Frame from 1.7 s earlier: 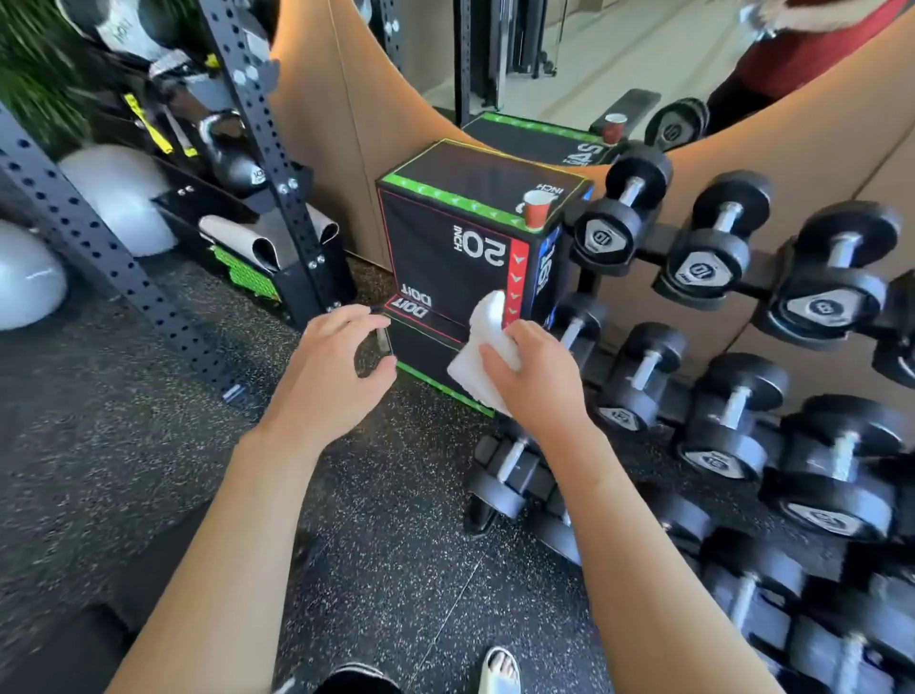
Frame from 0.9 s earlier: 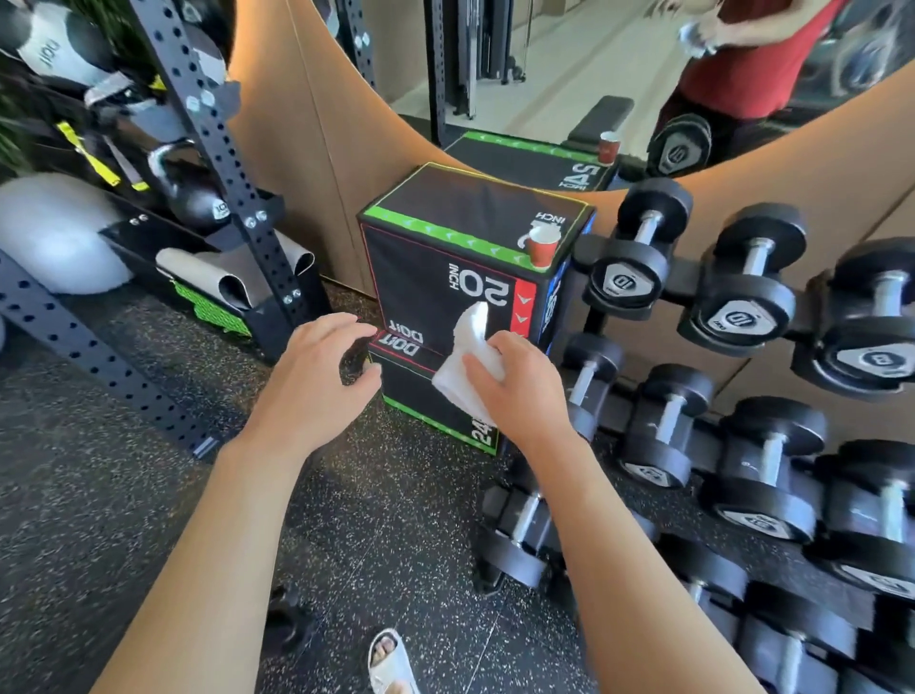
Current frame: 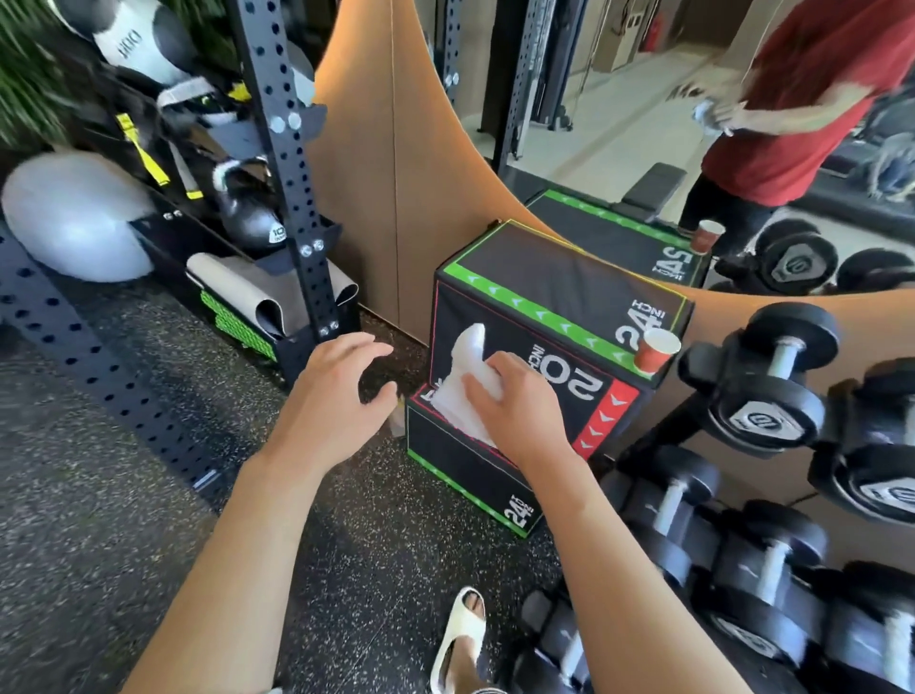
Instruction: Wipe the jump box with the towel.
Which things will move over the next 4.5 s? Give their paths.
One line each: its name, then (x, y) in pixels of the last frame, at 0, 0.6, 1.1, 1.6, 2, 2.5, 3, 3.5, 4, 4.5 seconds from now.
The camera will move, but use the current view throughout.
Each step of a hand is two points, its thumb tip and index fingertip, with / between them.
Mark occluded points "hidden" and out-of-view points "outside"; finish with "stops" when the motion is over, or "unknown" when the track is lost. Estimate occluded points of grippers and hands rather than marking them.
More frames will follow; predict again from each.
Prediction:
white towel: (465, 385) (503, 266) (521, 244) (546, 271) (536, 264) (562, 284) (567, 270) (566, 269) (550, 256) (539, 277)
left hand: (391, 382)/(391, 348) (457, 260)/(456, 240) (482, 220)/(489, 206) (521, 235)/(530, 225) (521, 243)/(525, 233) (537, 248)/(547, 242) (551, 261)/(563, 260) (545, 266)/(558, 264) (539, 251)/(548, 244) (493, 278)/(508, 274)
right hand: (472, 377)/(491, 391) (508, 258)/(524, 274) (523, 239)/(530, 242) (552, 269)/(559, 279) (542, 261)/(549, 272) (574, 279)/(584, 282) (574, 283)/(575, 281) (564, 285)/(567, 284) (569, 258)/(570, 255) (561, 310)/(554, 301)

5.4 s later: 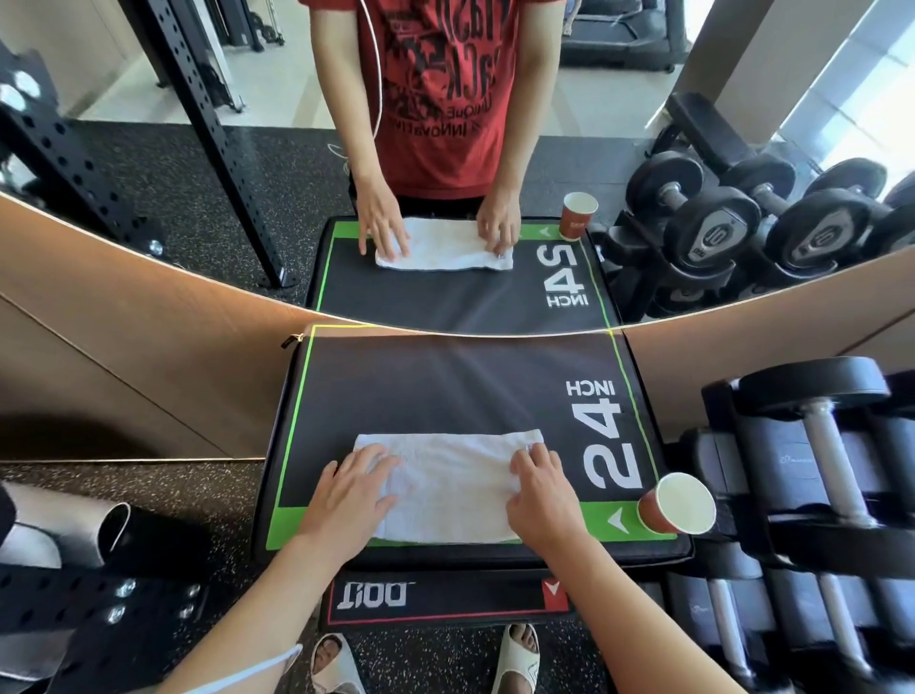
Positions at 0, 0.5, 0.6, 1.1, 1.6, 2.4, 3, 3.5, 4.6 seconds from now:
white towel: (450, 486) (445, 475) (445, 459) (444, 463) (440, 458) (482, 491) (464, 494) (460, 475) (440, 468)
left hand: (393, 493)/(398, 457) (377, 506)/(391, 463) (380, 493)/(392, 451) (379, 479)/(398, 445) (417, 485)/(428, 457) (451, 497)/(454, 454) (435, 512)/(432, 481) (417, 450)/(416, 444) (415, 492)/(428, 459)
right hand: (529, 498)/(516, 473) (519, 488)/(510, 438) (517, 467)/(509, 420) (497, 485)/(497, 478) (487, 472)/(471, 438) (509, 479)/(500, 455) (491, 497)/(488, 477) (497, 446)/(493, 442) (463, 501)/(457, 476)

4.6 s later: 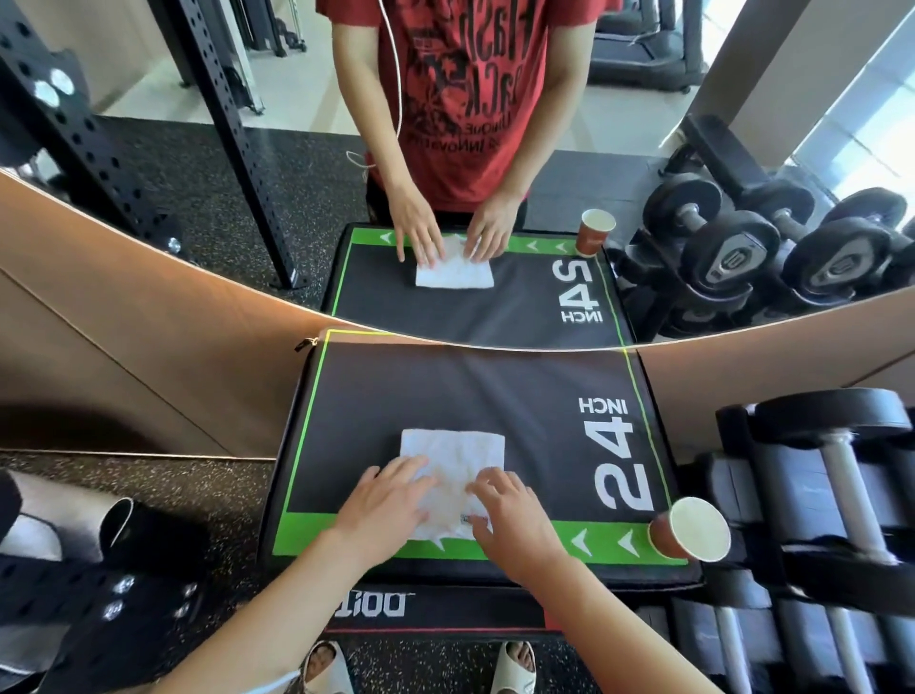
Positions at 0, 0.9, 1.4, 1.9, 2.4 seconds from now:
white towel: (450, 481) (444, 471) (411, 447) (370, 407) (363, 390)
left hand: (425, 503)/(438, 471) (428, 526)/(434, 505) (388, 495)/(403, 476) (349, 454)/(364, 435) (342, 437)/(354, 418)
right hand: (473, 516)/(467, 489) (480, 524)/(463, 505) (441, 492)/(427, 479) (400, 449)/(387, 437) (387, 443)/(375, 421)

